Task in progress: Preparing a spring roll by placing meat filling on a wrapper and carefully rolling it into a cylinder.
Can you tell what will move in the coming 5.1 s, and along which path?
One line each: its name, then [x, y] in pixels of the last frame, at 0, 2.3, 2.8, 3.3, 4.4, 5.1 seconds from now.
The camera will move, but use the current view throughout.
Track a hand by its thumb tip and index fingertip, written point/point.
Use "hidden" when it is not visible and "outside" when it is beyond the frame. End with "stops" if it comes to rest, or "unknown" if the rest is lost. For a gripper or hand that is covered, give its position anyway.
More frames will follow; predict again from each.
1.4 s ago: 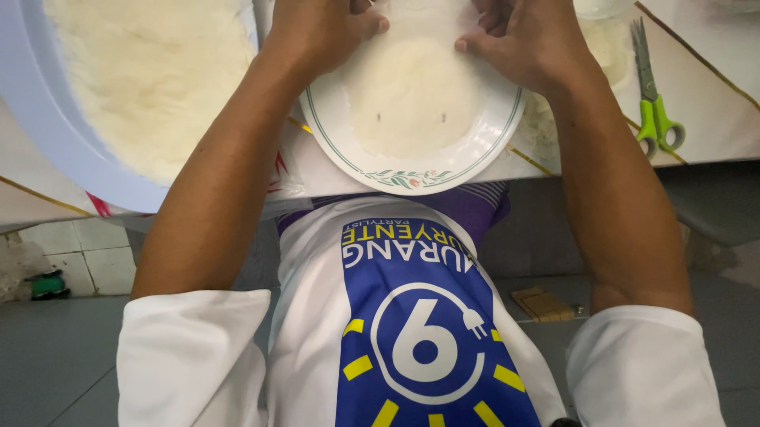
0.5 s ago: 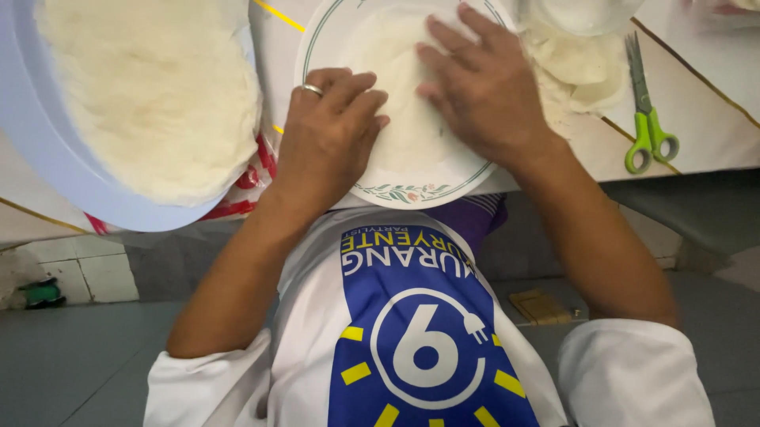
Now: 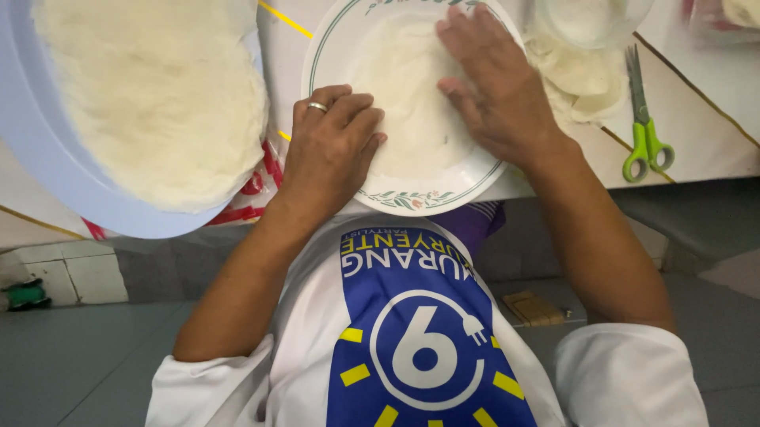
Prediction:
left hand: [377, 133]/[376, 120] [361, 134]/[362, 101] [359, 125]/[361, 96] [354, 125]/[356, 95] outside outside

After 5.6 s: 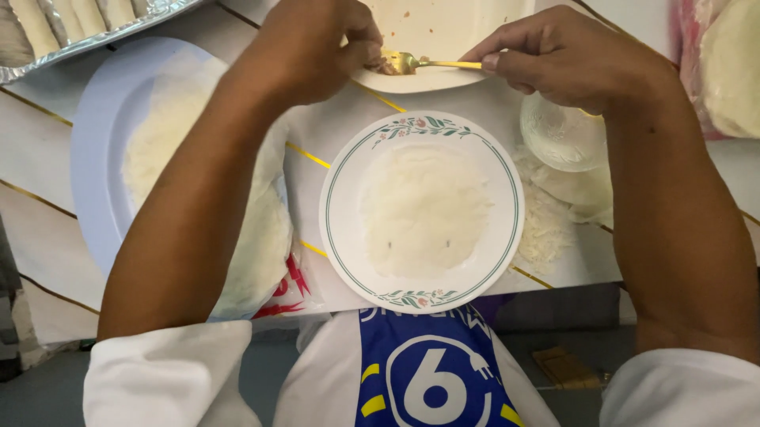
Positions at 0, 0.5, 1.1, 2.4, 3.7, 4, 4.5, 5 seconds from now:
gold fork: [432, 63] [435, 65] [460, 65] [483, 258] [524, 209] [542, 46] outside outside
larger portion of minced meat filling: [386, 64] [384, 63] [416, 66] [425, 246] [422, 232] [423, 220] stops
left hand: [356, 53]/[368, 57] [387, 71]/[375, 60] [397, 67]/[380, 75] [421, 269]/[420, 254] [413, 249]/[413, 231] [402, 226]/[402, 202] [345, 144]/[346, 119] [346, 127]/[345, 105]
right hand: [490, 59]/[466, 73] [493, 62]/[467, 73] [525, 65]/[521, 75] [540, 285]/[518, 266] [595, 237]/[568, 216] [613, 68]/[588, 50] outside outside

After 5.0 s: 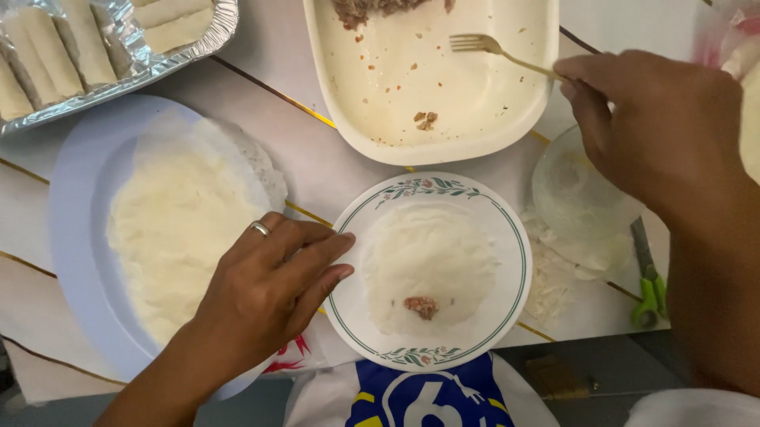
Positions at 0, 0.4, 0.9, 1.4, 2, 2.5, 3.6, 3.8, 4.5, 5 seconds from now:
gold fork: [518, 61] [490, 49] [463, 40] [460, 32] [482, 91] [502, 142] [493, 158] [504, 145] [487, 120] [453, 136]
small lump of minced meat filling: hidden hidden hidden hidden [415, 62] [427, 111] [416, 106] [412, 101] [377, 131] [349, 181]
left hand: [346, 264]/[346, 244] [350, 279]/[349, 255] [344, 291]/[344, 268] [350, 293]/[349, 268] [349, 297]/[351, 271] [357, 243]/[353, 217] [415, 108]/[416, 101] [407, 105]/[409, 103] [377, 136]/[377, 133] [356, 185]/[350, 178]
right hand: [578, 83]/[561, 67] [543, 79]/[530, 59] [500, 69]/[485, 48] [497, 62]/[481, 41] [533, 124]/[514, 102] [554, 170]/[534, 155] [542, 192]/[522, 169] [550, 178]/[534, 160] [536, 151]/[524, 129] [452, 212]/[458, 176]

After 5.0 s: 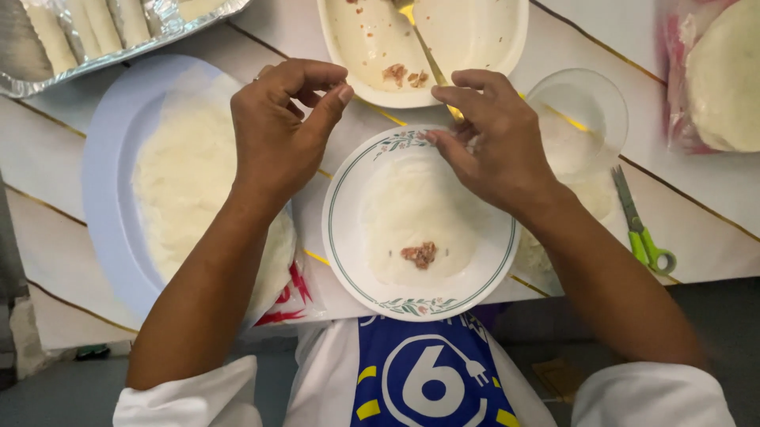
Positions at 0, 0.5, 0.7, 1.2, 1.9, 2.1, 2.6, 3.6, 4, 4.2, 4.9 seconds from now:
larger portion of minced meat filling: [419, 254] [419, 254] [419, 254] [410, 256] [413, 256] [409, 258] [414, 257] [419, 263] [415, 259] [413, 260] [398, 259]
small lump of minced meat filling: [341, 85] [370, 193] [370, 213] [380, 252] [373, 255] [374, 257] [377, 256] hidden hidden hidden hidden
left hand: [347, 89]/[342, 82] [368, 195]/[367, 187] [368, 215]/[366, 206] [385, 258]/[386, 245] stops
right hand: [434, 135]/[436, 95] [447, 159]/[475, 126] [455, 225]/[458, 190] [410, 267]/[408, 254] [418, 273]/[415, 246] [411, 266]/[416, 256] [427, 271]/[429, 255] [431, 277]/[433, 255] [423, 279]/[427, 251] [411, 278]/[416, 255] [398, 265]/[405, 262]

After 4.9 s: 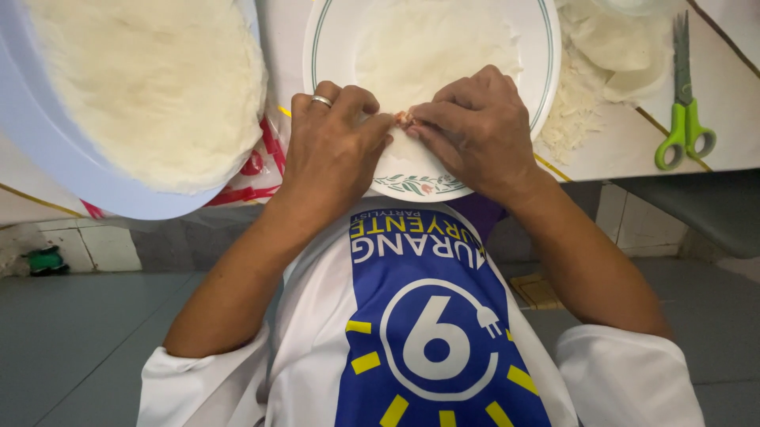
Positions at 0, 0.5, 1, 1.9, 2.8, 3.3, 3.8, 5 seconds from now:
larger portion of minced meat filling: [405, 119] [400, 120] [401, 119] [412, 120] [415, 118] [417, 119] [413, 118] [421, 117]
right hand: [407, 120]/[417, 114] [396, 125]/[405, 114] [401, 118]/[408, 112] [415, 127]/[423, 105] [428, 129]/[433, 108] [433, 123]/[438, 115] [424, 120]/[427, 108] [432, 129]/[441, 107]

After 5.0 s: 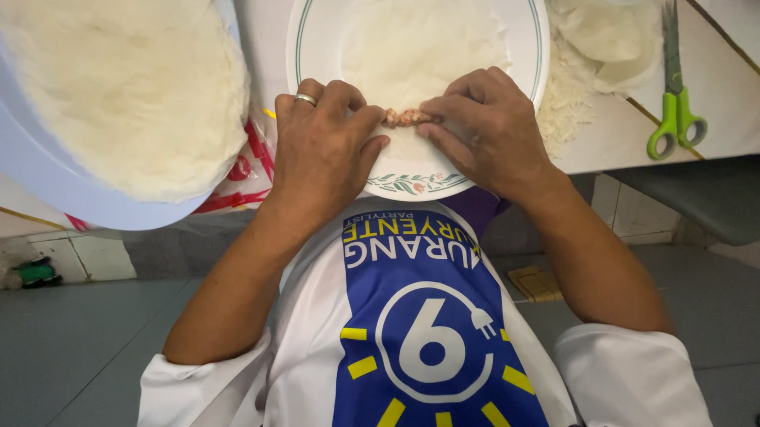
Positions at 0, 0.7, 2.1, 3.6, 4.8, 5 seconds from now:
right hand: [420, 128]/[428, 107] [436, 127]/[439, 102] [422, 121]/[425, 109] [453, 116]/[452, 111] [427, 122]/[432, 105] [422, 118]/[427, 119]

